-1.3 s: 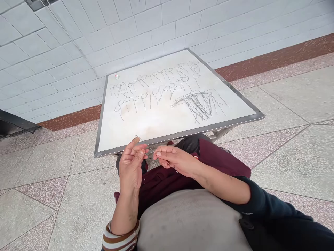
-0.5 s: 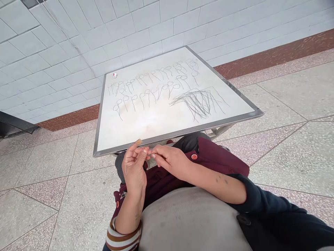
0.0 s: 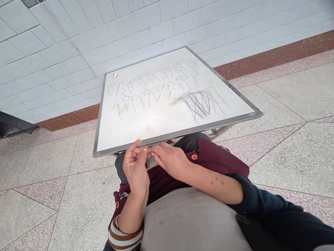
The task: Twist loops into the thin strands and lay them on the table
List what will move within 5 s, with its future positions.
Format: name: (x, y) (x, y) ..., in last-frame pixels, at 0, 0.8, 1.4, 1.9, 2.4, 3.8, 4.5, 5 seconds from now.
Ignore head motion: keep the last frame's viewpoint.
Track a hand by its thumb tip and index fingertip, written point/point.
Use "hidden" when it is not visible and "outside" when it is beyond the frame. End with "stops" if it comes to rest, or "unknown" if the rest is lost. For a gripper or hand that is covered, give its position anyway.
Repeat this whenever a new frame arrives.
thin wire strand: (147, 153) (146, 154) (148, 155) (149, 156) (147, 154) (160, 135) (156, 148) (166, 154)
left hand: (146, 148)/(139, 142) (145, 148)/(132, 139) (147, 150)/(135, 141) (146, 152)/(133, 142) (133, 150)/(119, 141) (177, 172)/(164, 152) (143, 154)/(136, 143) (141, 152)/(136, 143)
right hand: (154, 153)/(154, 156) (154, 155)/(151, 159) (152, 156)/(155, 162) (151, 157)/(154, 164) (156, 159)/(158, 167) (155, 120)/(158, 126) (153, 144)/(149, 147) (152, 147)/(148, 144)

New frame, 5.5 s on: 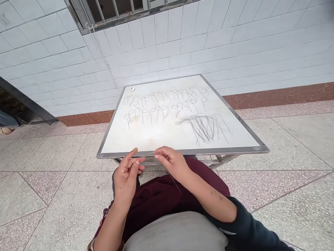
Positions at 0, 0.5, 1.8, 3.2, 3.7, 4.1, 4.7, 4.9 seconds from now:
thin wire strand: (167, 167) (188, 123) hidden hidden hidden hidden hidden hidden
thin wire strand with looped end: (127, 119) (127, 119) (125, 121) (147, 138) (152, 150) (144, 161) (142, 161) (143, 164)
left hand: (139, 159)/(137, 149) (143, 168)/(141, 163) (130, 127)/(123, 123) (148, 165)/(152, 157) (154, 175)/(158, 166) (144, 160)/(142, 152) stops
right hand: (157, 156)/(154, 156) (189, 127)/(188, 129) (163, 139)/(161, 140) (156, 139)/(151, 137) (157, 142)/(154, 143) (148, 151)/(148, 152) (147, 154)/(146, 156) (147, 155)/(145, 155)

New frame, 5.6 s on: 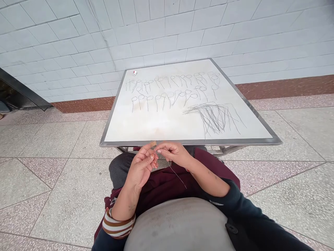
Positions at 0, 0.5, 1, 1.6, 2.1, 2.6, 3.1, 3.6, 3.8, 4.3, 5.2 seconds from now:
thin wire strand with looped end: (164, 157) (168, 159) (166, 156) (167, 146) (168, 158) (166, 154) (167, 160) (172, 159) (173, 160) (172, 162) (170, 160)
left hand: (155, 155)/(155, 144) (160, 159)/(160, 147) (158, 163)/(158, 150) (146, 160)/(146, 150) (159, 161)/(160, 148) (151, 167)/(154, 154) (158, 153)/(155, 140) (158, 154)/(155, 139) (158, 155)/(158, 140) (159, 155)/(160, 142) (162, 158)/(162, 144)
right hand: (158, 152)/(154, 153) (162, 155)/(159, 158) (163, 155)/(158, 158) (168, 146)/(164, 148) (162, 155)/(158, 157) (165, 151)/(160, 154) (160, 153)/(157, 152) (166, 151)/(163, 150) (167, 153)/(163, 150) (166, 150)/(163, 149) (165, 152)/(162, 152)

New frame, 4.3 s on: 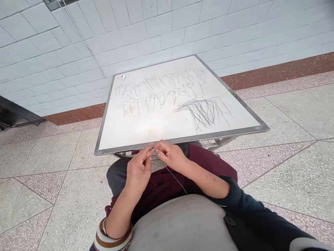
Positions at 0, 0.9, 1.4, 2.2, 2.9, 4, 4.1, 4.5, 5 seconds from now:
thin wire strand with looped end: (165, 163) (162, 161) (160, 159) (162, 169) (151, 158) (147, 158) stops
left hand: (151, 157)/(151, 144) (153, 161)/(153, 147) (150, 163)/(149, 148) (148, 156)/(143, 142) (149, 157)/(146, 144) (143, 151)/(139, 140) (142, 149)/(137, 139) (147, 154)/(140, 139) (145, 152)/(140, 141)
right hand: (159, 152)/(155, 151) (157, 154)/(154, 155) (156, 154)/(153, 155) (155, 155)/(155, 163) (152, 157)/(153, 163) (151, 159)/(149, 165) stops

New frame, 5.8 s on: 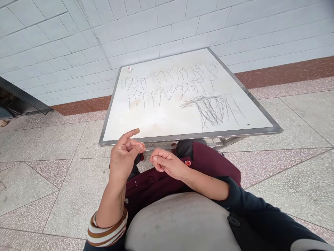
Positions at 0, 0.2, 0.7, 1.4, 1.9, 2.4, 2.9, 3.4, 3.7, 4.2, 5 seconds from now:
thin wire strand with looped end: (148, 153) (147, 149) (151, 152) (150, 155) (148, 155) (149, 154) (146, 150) (147, 150) (145, 151) (141, 151) (137, 142)
left hand: (146, 143)/(140, 131) (116, 137)/(114, 126) (148, 148)/(148, 145) (145, 148)/(142, 147) (143, 149)/(141, 147) (144, 149)/(144, 148) (143, 149)/(142, 147) (144, 149)/(143, 143) (142, 148)/(141, 145) (138, 147)/(137, 144) (137, 150)/(138, 146)
right hand: (154, 157)/(152, 162) (157, 153)/(157, 158) (154, 154)/(153, 160) (153, 158)/(153, 162) (151, 159)/(152, 163) (152, 155)/(154, 161) (153, 155)/(152, 159) (155, 153)/(153, 160) (153, 157)/(153, 159) (152, 160)/(148, 161) (146, 160)/(146, 164)

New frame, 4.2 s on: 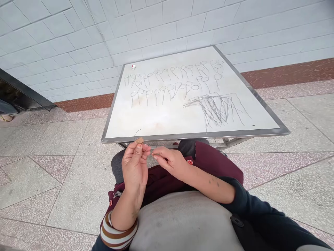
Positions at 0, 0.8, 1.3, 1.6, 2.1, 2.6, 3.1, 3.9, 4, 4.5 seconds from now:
thin wire strand with looped end: (144, 148) (141, 139) (130, 153) (134, 159) (133, 153) (126, 152) (138, 147) (129, 145) (127, 145) (104, 142)
left hand: (142, 144)/(141, 141) (141, 147)/(141, 143) (134, 151)/(134, 145) (133, 159)/(135, 151) (132, 154)/(135, 148) (129, 148)/(136, 145) (137, 145)/(144, 144) (134, 139)/(141, 142) (131, 138)/(137, 140) (101, 137)/(106, 135)
right hand: (155, 157)/(151, 158) (149, 157)/(149, 161) (147, 164)/(145, 165) (146, 170)/(143, 172) (142, 161)/(142, 168) (141, 156)/(140, 163) (146, 155)/(142, 155) (143, 152)/(142, 155) (142, 154)/(142, 157) (142, 165)/(144, 171)

